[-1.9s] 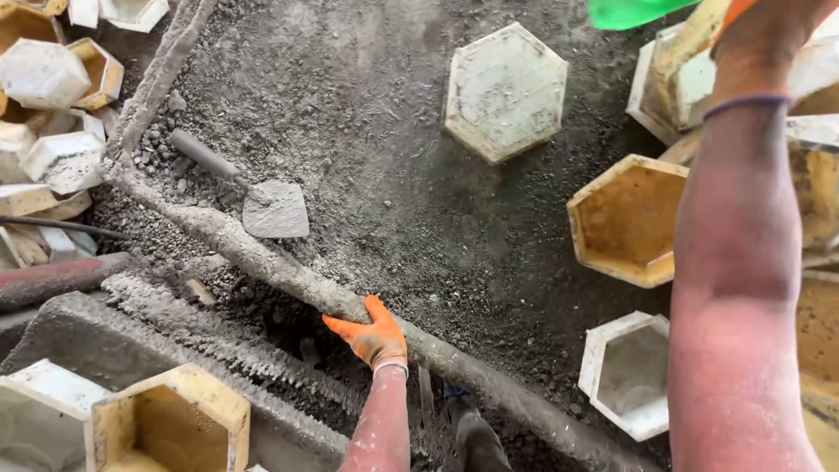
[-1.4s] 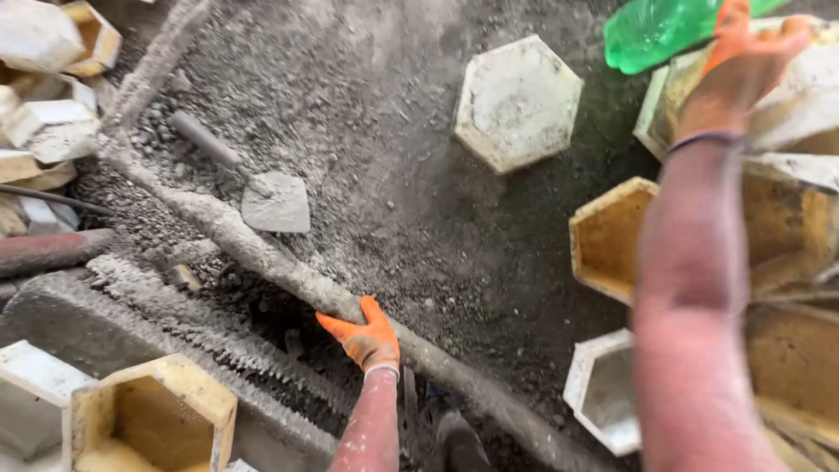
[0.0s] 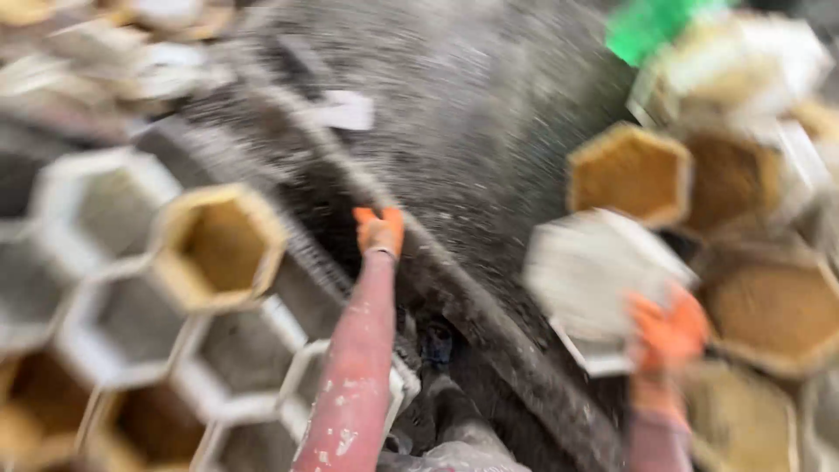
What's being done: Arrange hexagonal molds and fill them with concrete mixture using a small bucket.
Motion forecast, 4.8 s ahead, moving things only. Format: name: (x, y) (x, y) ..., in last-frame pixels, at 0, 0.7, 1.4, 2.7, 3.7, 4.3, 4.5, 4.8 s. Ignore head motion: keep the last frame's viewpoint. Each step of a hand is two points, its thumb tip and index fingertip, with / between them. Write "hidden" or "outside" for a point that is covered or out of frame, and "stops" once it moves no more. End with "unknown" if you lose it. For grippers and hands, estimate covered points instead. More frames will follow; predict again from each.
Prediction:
left hand: (390, 204)/(362, 205) outside outside outside outside outside outside outside
right hand: (625, 305)/(644, 279) (431, 383)/(435, 357) outside outside outside unknown

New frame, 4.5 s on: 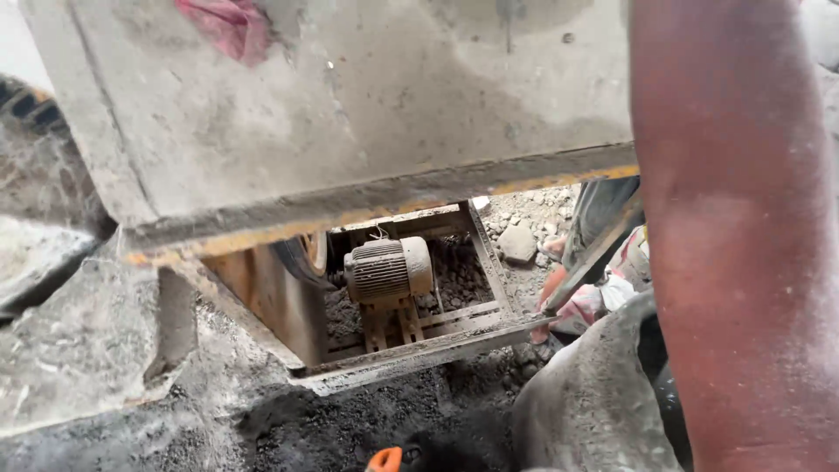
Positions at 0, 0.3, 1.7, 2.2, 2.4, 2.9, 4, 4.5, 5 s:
small grey bucket with handle: hidden hidden outside (690, 453) (685, 452) (772, 434) outside outside outside
left hand: (392, 433)/(385, 439) (408, 425)/(407, 422) (638, 340)/(608, 320) (648, 338)/(623, 321) stops

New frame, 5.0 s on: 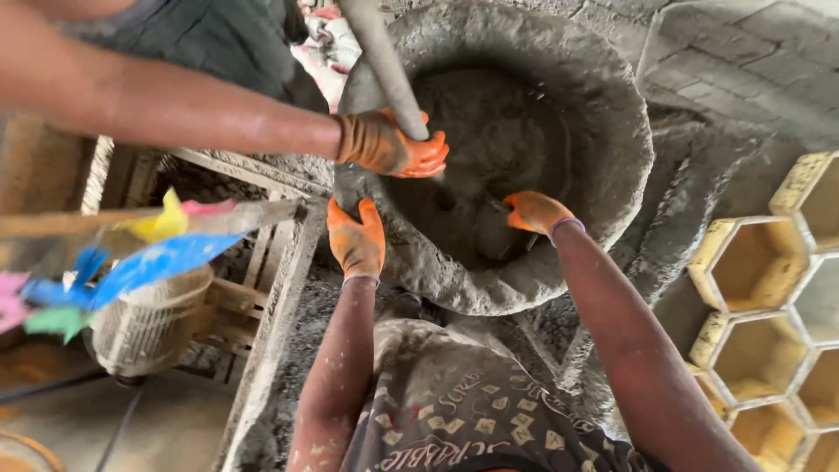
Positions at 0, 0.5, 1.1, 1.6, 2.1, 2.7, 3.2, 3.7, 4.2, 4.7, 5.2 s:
small grey bucket with handle: (496, 226) (475, 207) (561, 178) (707, 301) (783, 354) outside outside outside outside outside (806, 470)
left hand: (367, 201)/(334, 196) (422, 166)/(438, 137) (455, 137)/(479, 174) (494, 217)/(509, 217) (661, 230)/(669, 190) (656, 205)/(670, 169) (657, 204)/(673, 168) (654, 206)/(672, 171) (656, 204)/(673, 169) (652, 204)/(668, 169) (653, 206)/(665, 174)
right hand: (512, 221)/(504, 206) (492, 213)/(488, 206) (537, 215)/(540, 204) (674, 351)/(688, 334) (770, 370)/(775, 357) outside outside outside outside outside outside

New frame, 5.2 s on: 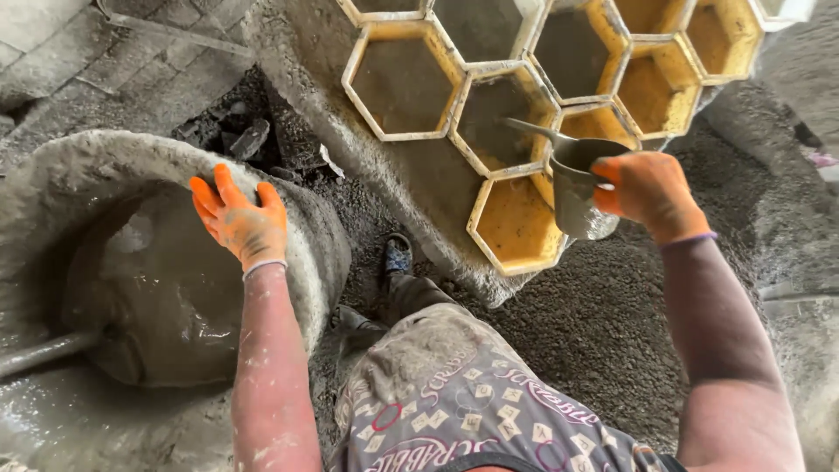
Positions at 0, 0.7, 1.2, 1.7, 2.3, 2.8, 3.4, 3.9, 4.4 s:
small grey bucket with handle: (586, 187) (559, 297) (193, 319) (181, 271) (266, 302) (599, 238) (650, 199) (665, 176) (683, 125)
left hand: (261, 186)/(219, 169) (232, 426)/(203, 423) (199, 436)/(174, 435) (205, 428)/(186, 422) (226, 411)/(214, 406) (271, 227)/(220, 220) (257, 195)/(199, 191) (251, 204)/(198, 203) (250, 208)/(199, 206)
right hand: (595, 197)/(597, 180) (538, 280)/(541, 263) (216, 315)/(202, 292) (204, 296)/(202, 291) (310, 346)/(292, 331) (591, 258)/(596, 252) (649, 211)/(651, 198) (669, 176)/(676, 166) (687, 115)/(694, 105)

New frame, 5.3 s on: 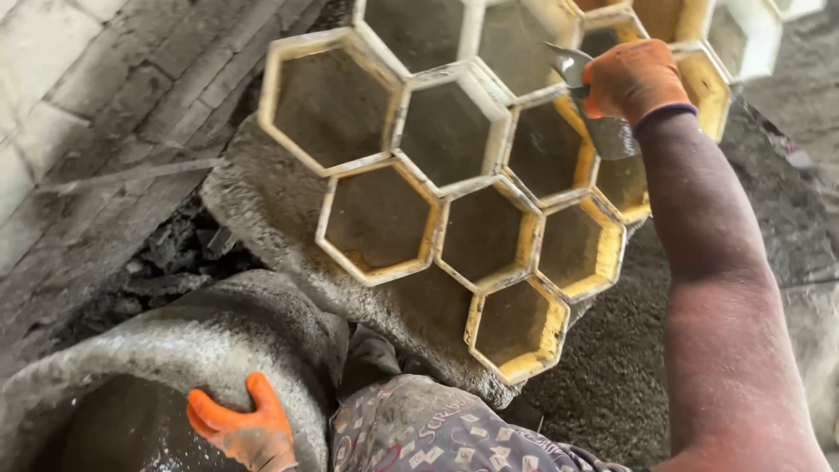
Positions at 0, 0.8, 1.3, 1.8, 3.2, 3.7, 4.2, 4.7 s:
small grey bucket with handle: (600, 105) (470, 275) (397, 441) outside outside (703, 400) (789, 297) (802, 156)
left hand: (251, 378)/(190, 396) (256, 378)/(191, 393) (265, 451)/(234, 454) outside outside (453, 366)/(430, 367) (445, 361)/(417, 370) (443, 365)/(423, 376)
right hand: (596, 107)/(596, 90) (500, 294)/(485, 276) (451, 454)/(425, 434) outside outside (694, 440)/(695, 429) (787, 332)/(788, 313) (796, 179)/(800, 173)

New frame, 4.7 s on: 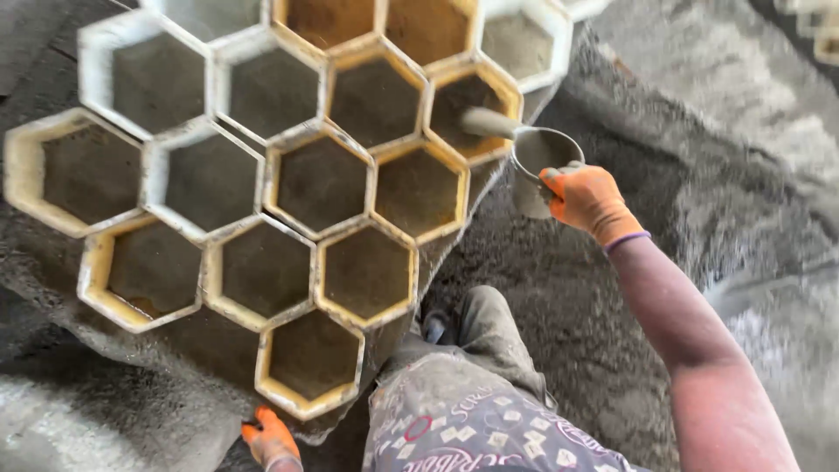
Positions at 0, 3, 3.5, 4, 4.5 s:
small grey bucket with handle: (545, 170) outside outside outside outside
right hand: (546, 195)/(548, 188) outside outside outside outside

